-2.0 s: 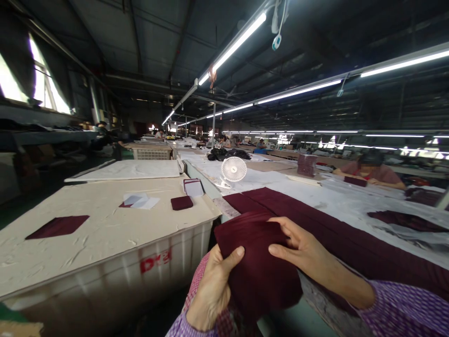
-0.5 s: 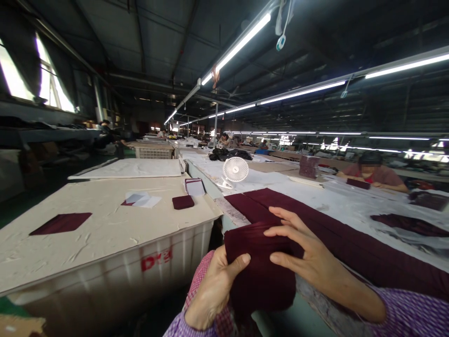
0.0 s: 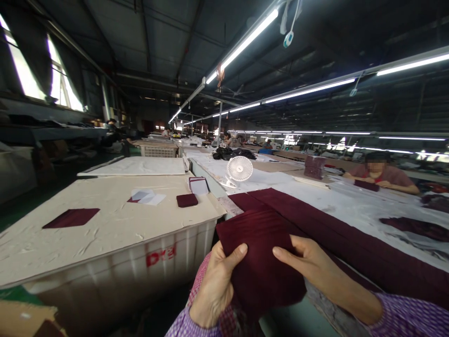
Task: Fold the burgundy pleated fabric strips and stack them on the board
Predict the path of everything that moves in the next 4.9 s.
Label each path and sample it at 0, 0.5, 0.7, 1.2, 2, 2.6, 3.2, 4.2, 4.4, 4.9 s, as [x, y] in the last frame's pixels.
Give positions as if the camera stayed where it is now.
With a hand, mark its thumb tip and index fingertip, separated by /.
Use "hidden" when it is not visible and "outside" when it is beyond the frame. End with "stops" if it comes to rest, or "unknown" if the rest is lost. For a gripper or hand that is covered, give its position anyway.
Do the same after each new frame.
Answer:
fanned stack of burgundy fabric pieces: [261, 260] [264, 262] [265, 263] [270, 275] [264, 263] [264, 260] [270, 273] [268, 272] [267, 271] [266, 267]
left hand: [248, 243]/[247, 232] [228, 229]/[247, 225] [249, 245]/[247, 228] [262, 257]/[263, 243] [225, 228]/[242, 222] [253, 252]/[243, 224] [259, 257]/[259, 243] [226, 227]/[246, 221] [226, 226]/[246, 219] [253, 247]/[251, 236]
right hand: [272, 249]/[264, 249] [272, 250]/[264, 247] [274, 248]/[268, 236] [277, 254]/[272, 239] [271, 254]/[262, 248] [272, 253]/[264, 251] [279, 247]/[275, 227] [274, 254]/[261, 241] [272, 253]/[261, 243] [275, 249]/[268, 240]

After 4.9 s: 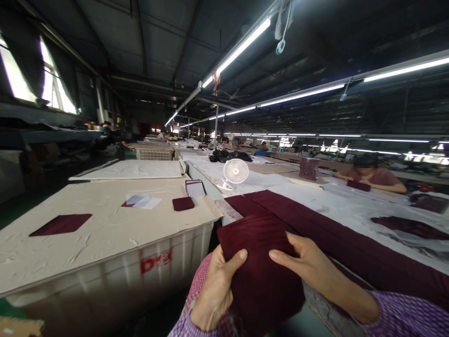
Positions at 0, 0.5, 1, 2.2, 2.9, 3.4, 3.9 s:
left hand: [248, 249]/[246, 238] [248, 254]/[247, 243] [223, 230]/[240, 223] [223, 231]/[239, 224] [230, 235]/[241, 226] [228, 233]/[238, 224] [248, 252]/[245, 227]

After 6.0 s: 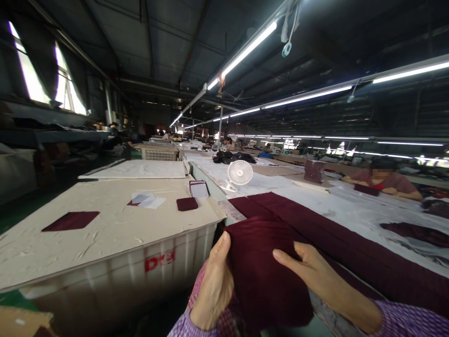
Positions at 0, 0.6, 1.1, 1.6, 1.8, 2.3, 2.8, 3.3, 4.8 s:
fanned stack of burgundy fabric pieces: [268, 271] [270, 270] [266, 265] [285, 242] [297, 220] [378, 302] [393, 318] [394, 318] [396, 327]
left hand: [229, 231]/[241, 223] [226, 233]/[244, 224] [250, 248]/[243, 232] [250, 246]/[244, 230] [247, 242]/[244, 228] [259, 247]/[258, 237] [262, 249]/[259, 239] [261, 250]/[258, 241] [346, 309]/[358, 301]
right hand: [272, 253]/[280, 265] [272, 253]/[269, 259] [275, 253]/[271, 221] [284, 218]/[295, 231] [292, 203]/[298, 211] [359, 278]/[365, 286] [351, 278]/[362, 289] [353, 279]/[363, 289] [337, 293]/[322, 267]

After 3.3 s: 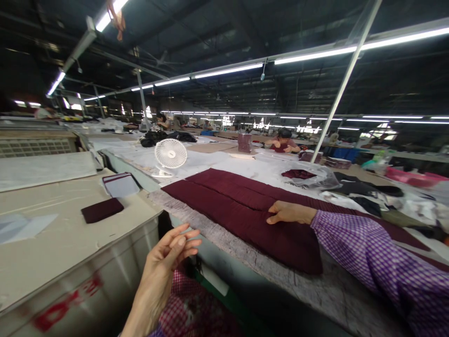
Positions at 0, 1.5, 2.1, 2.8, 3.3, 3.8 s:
fanned stack of burgundy fabric pieces: [284, 238] [284, 247] stops
left hand: [187, 237]/[188, 226] [256, 253]/[264, 241] [202, 229]/[206, 224] [154, 235]/[159, 233] unknown
right hand: [265, 221]/[271, 225] [254, 239]/[246, 222] [250, 215]/[243, 201] [290, 261]/[276, 235] [241, 241]/[236, 221] [204, 227]/[201, 210]

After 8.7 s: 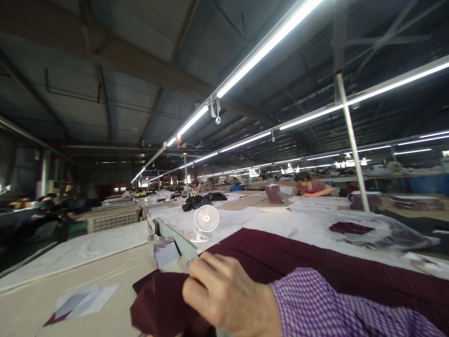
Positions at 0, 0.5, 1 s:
loose bunch of burgundy fabric pieces: [168, 305] [164, 316] [170, 306]
right hand: [193, 285]/[192, 290] [190, 291]/[189, 287] [194, 292]/[186, 273]

